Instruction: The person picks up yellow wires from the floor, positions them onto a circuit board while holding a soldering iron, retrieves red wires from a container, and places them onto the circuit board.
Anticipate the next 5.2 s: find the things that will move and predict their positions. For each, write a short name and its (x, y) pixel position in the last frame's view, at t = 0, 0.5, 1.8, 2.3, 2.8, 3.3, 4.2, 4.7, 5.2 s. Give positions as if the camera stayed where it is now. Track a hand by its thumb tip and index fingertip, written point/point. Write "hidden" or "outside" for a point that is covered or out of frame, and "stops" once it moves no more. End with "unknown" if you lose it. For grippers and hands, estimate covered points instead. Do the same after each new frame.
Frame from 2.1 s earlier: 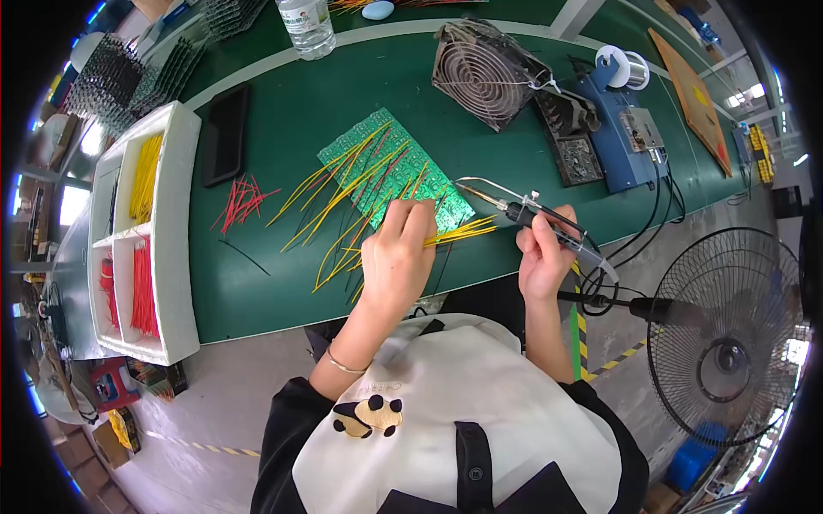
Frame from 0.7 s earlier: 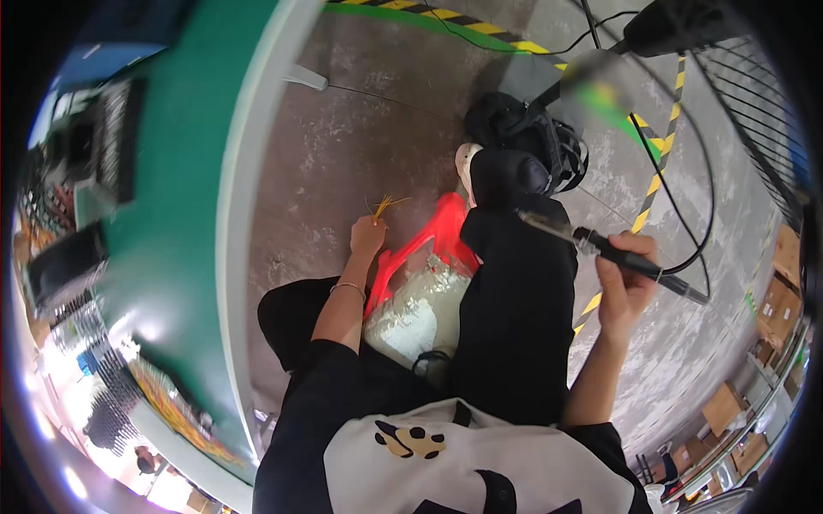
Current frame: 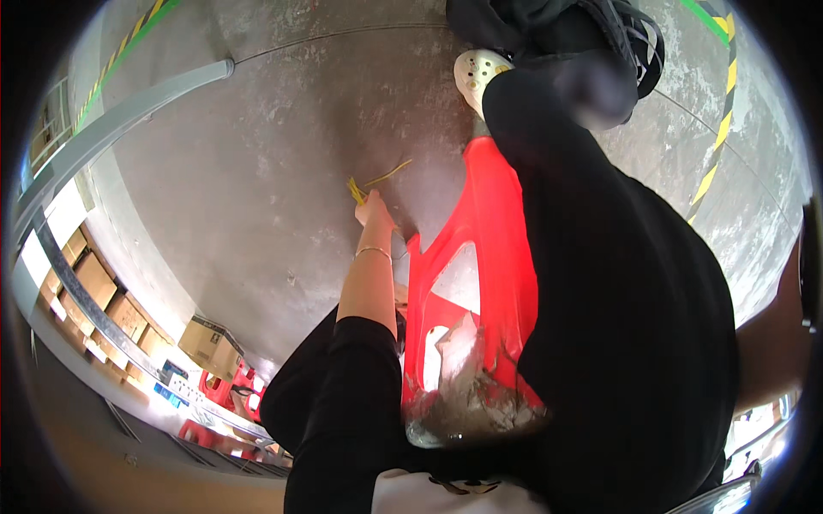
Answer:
bunch of yellow wires: (358, 193) (368, 189) (383, 203) (499, 489) outside hidden outside outside outside
left hand: (378, 188)/(374, 193) (381, 195)/(375, 200) (397, 216)/(390, 215) (502, 495)/(491, 484) outside unknown
right hand: (484, 8)/outside (438, 51)/(429, 47) unknown

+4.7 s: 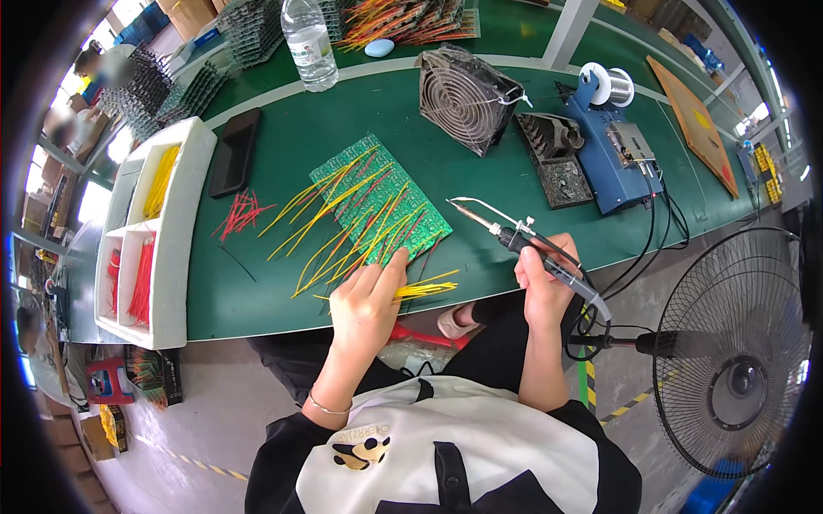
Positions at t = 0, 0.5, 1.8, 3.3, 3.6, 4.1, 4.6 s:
left hand: (399, 276)/(404, 252) (393, 283)/(409, 251) (412, 265)/(415, 251) (404, 261)/(399, 248) (399, 255)/(396, 240) (410, 257)/(409, 257) (408, 256)/(405, 257)
right hand: (526, 250)/(534, 246) (536, 257)/(546, 245) (544, 266)/(549, 253) (550, 249)/(550, 250) (546, 245)/(549, 246) stops

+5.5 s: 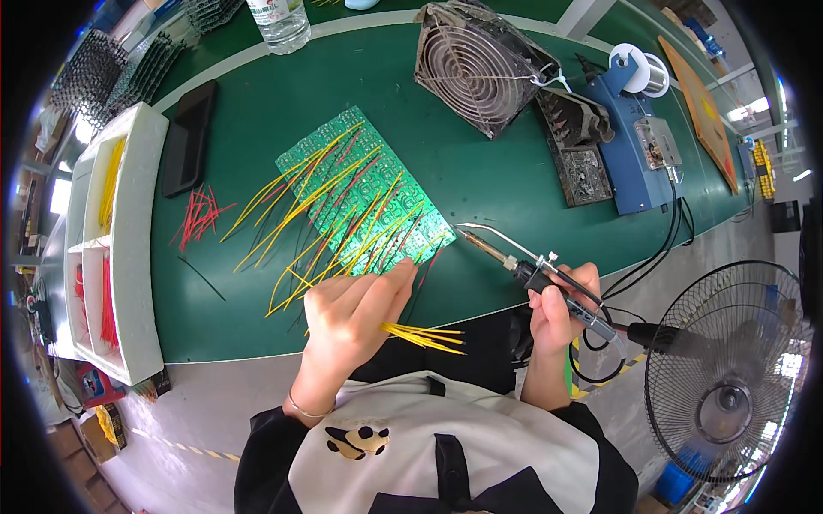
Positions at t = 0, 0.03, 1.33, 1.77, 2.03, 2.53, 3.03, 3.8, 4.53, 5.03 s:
bunch of yellow wires: (411, 334) (412, 333) (415, 325) (417, 323) (416, 322) (419, 323) stops

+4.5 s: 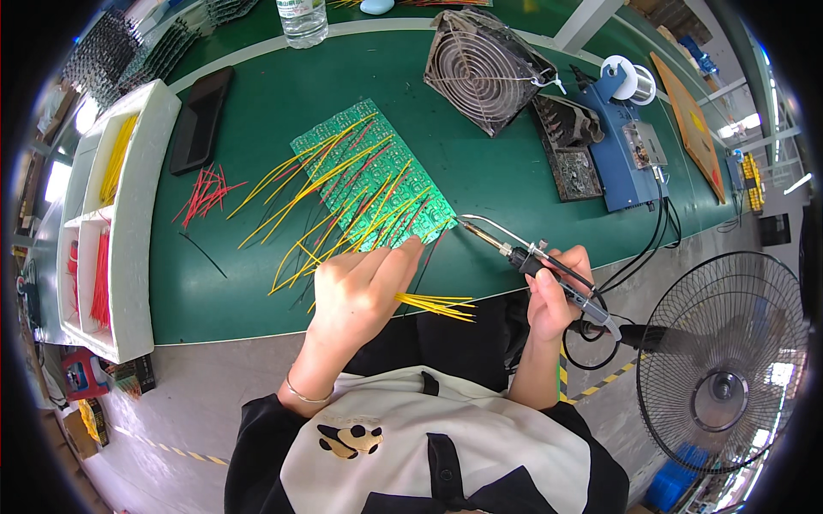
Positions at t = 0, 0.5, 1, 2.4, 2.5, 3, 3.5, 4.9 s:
soldering iron with solder feed tube: (530, 262) (532, 261) (530, 262) (542, 257) (539, 256) (555, 244) (515, 225) (468, 247)
bunch of yellow wires: (427, 303) (427, 301) (426, 302) (388, 286) (374, 285) (271, 299) (267, 262) (311, 280)
left hand: (408, 255)/(411, 248) (410, 254)/(411, 247) (409, 255)/(413, 247) (386, 252)/(377, 242) (372, 251)/(360, 243) (273, 290)/(253, 285) (294, 281)/(280, 275) (321, 284)/(307, 298)
right hand: (543, 272)/(552, 268) (544, 272)/(553, 268) (543, 271)/(550, 267) (554, 265)/(561, 261) (553, 264)/(561, 260) (563, 258)/(569, 249) (523, 240)/(530, 217) (499, 241)/(487, 229)

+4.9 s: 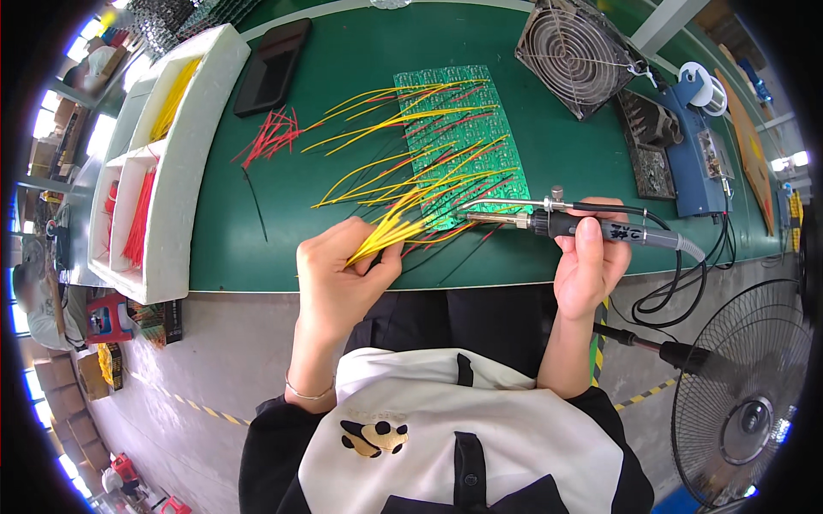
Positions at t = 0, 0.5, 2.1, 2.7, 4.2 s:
soldering iron with solder feed tube: (557, 224) (555, 224) (562, 223) (588, 218) (600, 206)
bunch of yellow wires: (382, 236) (380, 238) (380, 239) (348, 216) (246, 243)
left hand: (393, 243)/(376, 255) (383, 247)/(388, 236) (385, 245)/(379, 248) (360, 221)/(355, 222) (274, 243)/(291, 245)
right hand: (589, 221)/(577, 208) (585, 220)/(575, 207) (596, 224)/(584, 206) (622, 221)/(608, 206) (606, 225)/(618, 205)

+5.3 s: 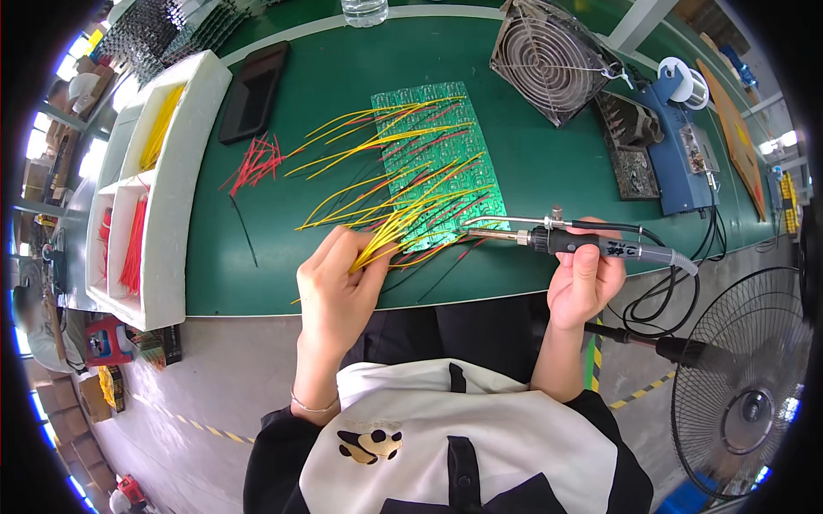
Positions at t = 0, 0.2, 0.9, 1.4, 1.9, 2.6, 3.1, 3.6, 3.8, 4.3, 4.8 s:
soldering iron with solder feed tube: (554, 240) (554, 239) (553, 238) (551, 237) (582, 231) (602, 226) (588, 229) (591, 215) (583, 226) stops
bunch of yellow wires: (382, 242) (382, 244) (383, 244) (380, 244) (383, 242) (347, 225) (368, 188) (431, 229) (440, 244) (450, 255) (458, 293)
left hand: (388, 249)/(376, 251) (391, 248)/(376, 250) (391, 246)/(379, 249) (389, 246)/(378, 250) (388, 246)/(380, 247) (343, 225)/(347, 241) (389, 206)/(368, 226) (419, 240)/(414, 236) (427, 249)/(426, 244) (427, 258)/(432, 248) (437, 267)/(437, 254)
right hand: (590, 251)/(575, 227) (590, 249)/(576, 225) (586, 244)/(574, 220) (580, 242)/(573, 216) (621, 240)/(601, 218) (634, 233)/(617, 217) (622, 233)/(604, 216) (625, 216)/(605, 204) (614, 225)/(599, 212) (613, 228)/(598, 212) (620, 227)/(600, 211)

